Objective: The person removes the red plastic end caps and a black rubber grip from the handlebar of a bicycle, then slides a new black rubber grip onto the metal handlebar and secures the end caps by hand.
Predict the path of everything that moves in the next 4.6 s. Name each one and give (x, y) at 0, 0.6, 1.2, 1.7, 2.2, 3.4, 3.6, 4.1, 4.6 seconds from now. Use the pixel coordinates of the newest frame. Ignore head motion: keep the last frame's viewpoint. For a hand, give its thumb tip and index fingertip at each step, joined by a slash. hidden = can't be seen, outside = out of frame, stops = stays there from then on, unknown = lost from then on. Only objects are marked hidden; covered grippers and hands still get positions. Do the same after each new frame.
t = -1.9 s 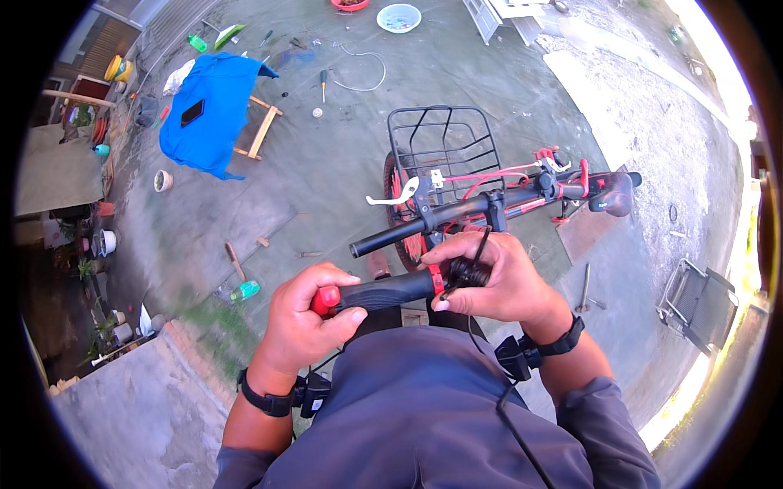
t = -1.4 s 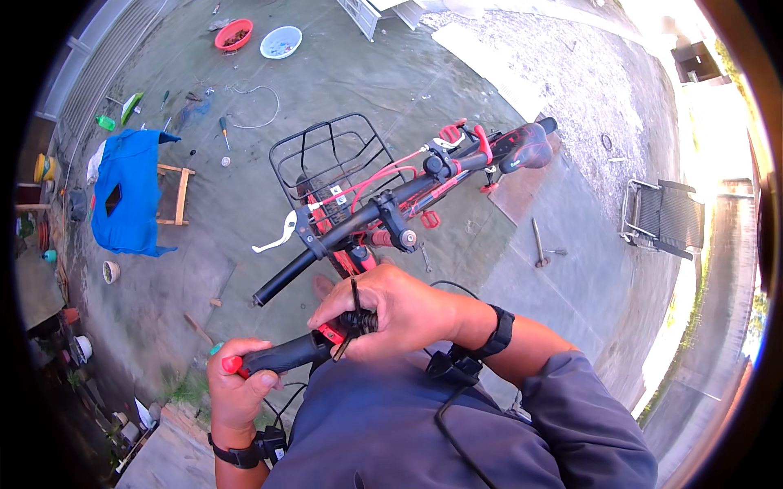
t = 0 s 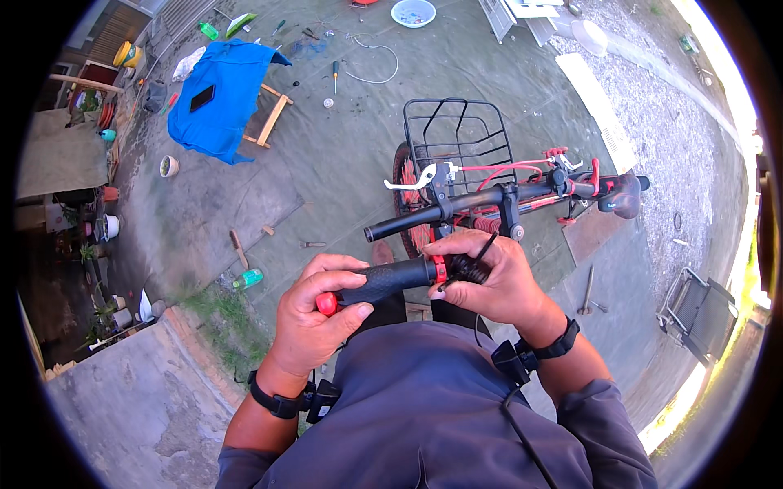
red horn-shaped end cap: (327, 303) (329, 300) (332, 288) (332, 290) (338, 301) (332, 300) (334, 300) (342, 301) (343, 300)

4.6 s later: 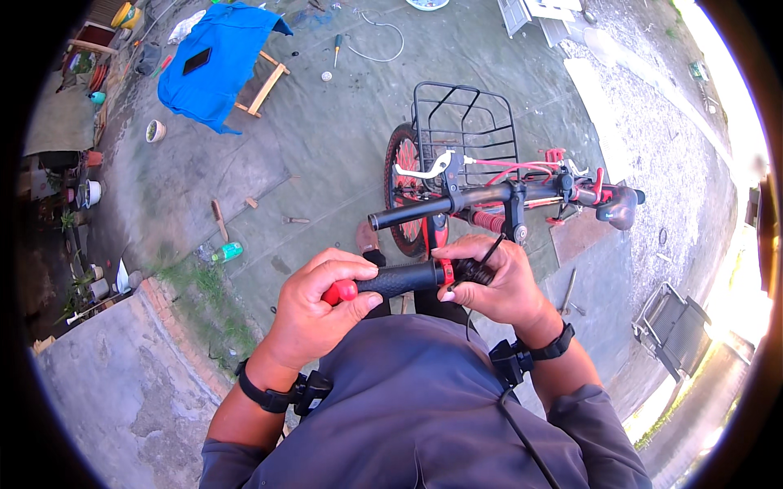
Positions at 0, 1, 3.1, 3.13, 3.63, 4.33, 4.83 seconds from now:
black rubber grip with red collar: (400, 280) (394, 271) (336, 234) (337, 236) (336, 230) (407, 236) (405, 216)
red horn-shaped end cap: (340, 292) (338, 285) (285, 245) (286, 248) (285, 236) (356, 252) (345, 236)
black folding hex key multi-tool: (475, 270) (465, 263) (474, 207) (474, 208) (474, 207) (475, 227) (478, 219)
left hand: (377, 300)/(371, 274) (377, 293)/(365, 264) (320, 249)/(310, 233) (321, 251)/(311, 235) (322, 243)/(311, 229) (387, 258)/(374, 236) (372, 236)/(366, 220)
right hand: (443, 297)/(440, 254) (435, 287)/(429, 247) (449, 214)/(461, 193) (449, 215)/(461, 194) (449, 213)/(461, 193) (450, 238)/(454, 203) (454, 231)/(459, 193)

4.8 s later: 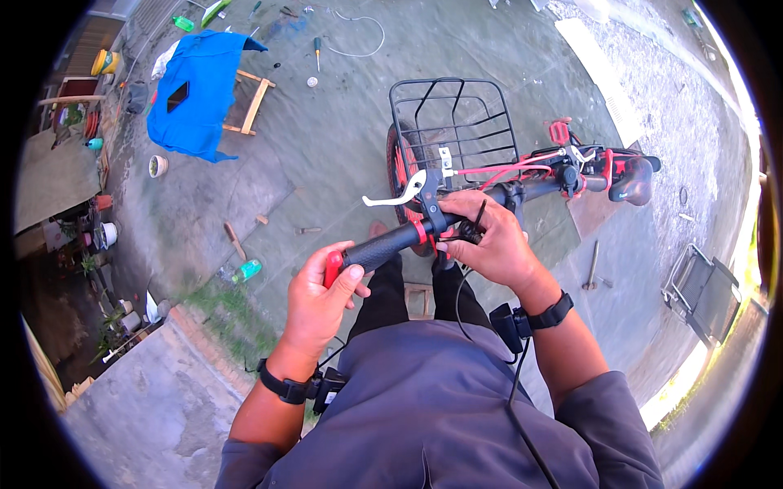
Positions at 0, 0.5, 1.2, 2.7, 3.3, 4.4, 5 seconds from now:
red horn-shaped end cap: (333, 268) (334, 260) (317, 270) (337, 230) (342, 230) (286, 249) (273, 265)
left hand: (358, 266)/(353, 247) (366, 264)/(356, 241) (309, 257)/(319, 250) (349, 253)/(341, 217) (353, 253)/(343, 219) (310, 270)/(296, 237) (286, 296)/(281, 243)
right hand: (445, 246)/(445, 205) (440, 245)/(445, 206) (440, 234)/(450, 206) (436, 230)/(448, 202) (433, 232)/(446, 202) (437, 232)/(448, 203) (440, 232)/(453, 200)

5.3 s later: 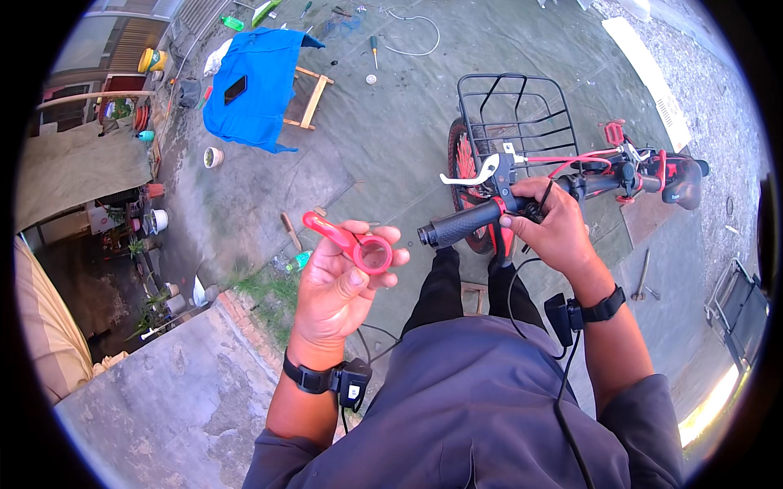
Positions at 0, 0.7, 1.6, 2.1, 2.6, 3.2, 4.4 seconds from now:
red horn-shaped end cap: (349, 242) (358, 249) (369, 247) (401, 229) (415, 222) (415, 221) (409, 216)
left hand: (359, 273)/(361, 222) (373, 279)/(372, 223) (389, 271)/(381, 228) (415, 253)/(401, 217) (425, 248)/(412, 215) (425, 248)/(415, 217) (418, 228)/(424, 225)

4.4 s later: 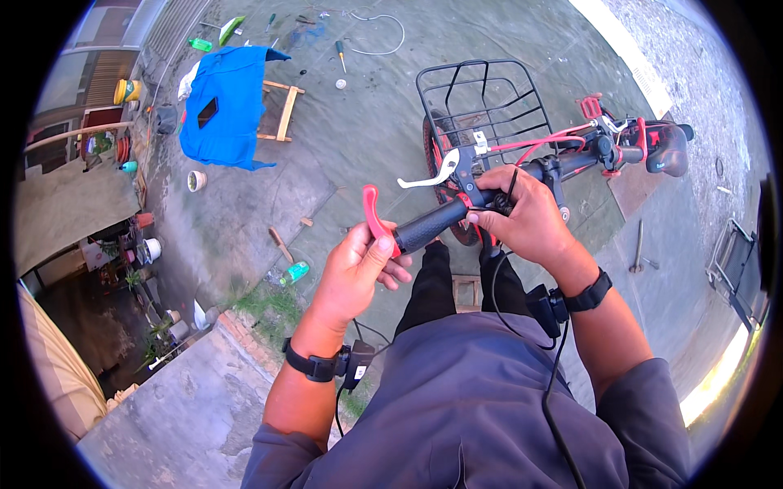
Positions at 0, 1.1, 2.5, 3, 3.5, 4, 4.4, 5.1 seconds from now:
red horn-shaped end cap: (377, 221) (392, 249) (392, 246) (373, 232) (367, 225) (363, 228) (366, 230) (381, 228)
black folding hex key multi-tool: (503, 203) (500, 202) (505, 201) (518, 203) (520, 203) (527, 198) stops
left hand: (385, 233)/(394, 228) (403, 254)/(390, 220) (403, 257)/(384, 224) (419, 260)/(393, 227) (421, 259)/(397, 231) (428, 255)/(404, 222) (430, 259)/(410, 219) (432, 265)/(410, 219)
right hand: (474, 217)/(482, 185) (472, 216)/(480, 184) (481, 218)/(487, 187) (492, 218)/(494, 185) (494, 217)/(499, 183) (499, 215)/(503, 184) (500, 212)/(506, 183) (503, 211)/(507, 182)

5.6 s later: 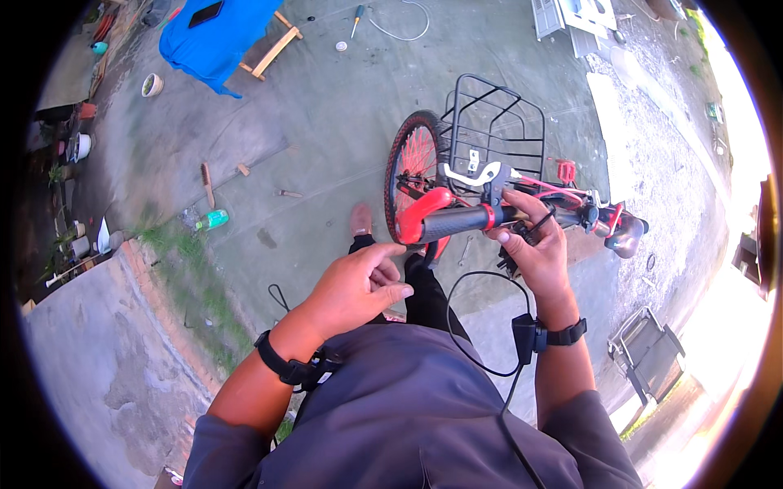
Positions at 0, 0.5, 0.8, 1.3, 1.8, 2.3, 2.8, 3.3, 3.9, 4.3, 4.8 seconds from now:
black folding hex key multi-tool: (530, 230) (546, 271) (490, 298) (379, 289) (358, 293) (373, 294) (467, 356) (472, 377) (389, 335) (286, 289) (245, 96)
left hand: (403, 293)/(399, 251) (399, 310)/(392, 283) (376, 305)/(368, 284) (334, 293)/(338, 269) (362, 316)/(374, 286) (346, 314)/(358, 300) (379, 300)/(383, 279) (406, 310)/(403, 292) (280, 267)/(281, 249) (254, 258)/(256, 244) (217, 180)/(222, 172)
right hand: (497, 236)/(510, 195) (521, 279)/(526, 251) (469, 318)/(471, 294) (356, 299)/(362, 277) (356, 261)/(349, 246) (374, 284)/(374, 276) (478, 347)/(477, 335) (468, 371)/(471, 368) (368, 346)/(378, 323) (270, 307)/(269, 276) (224, 101)/(239, 91)

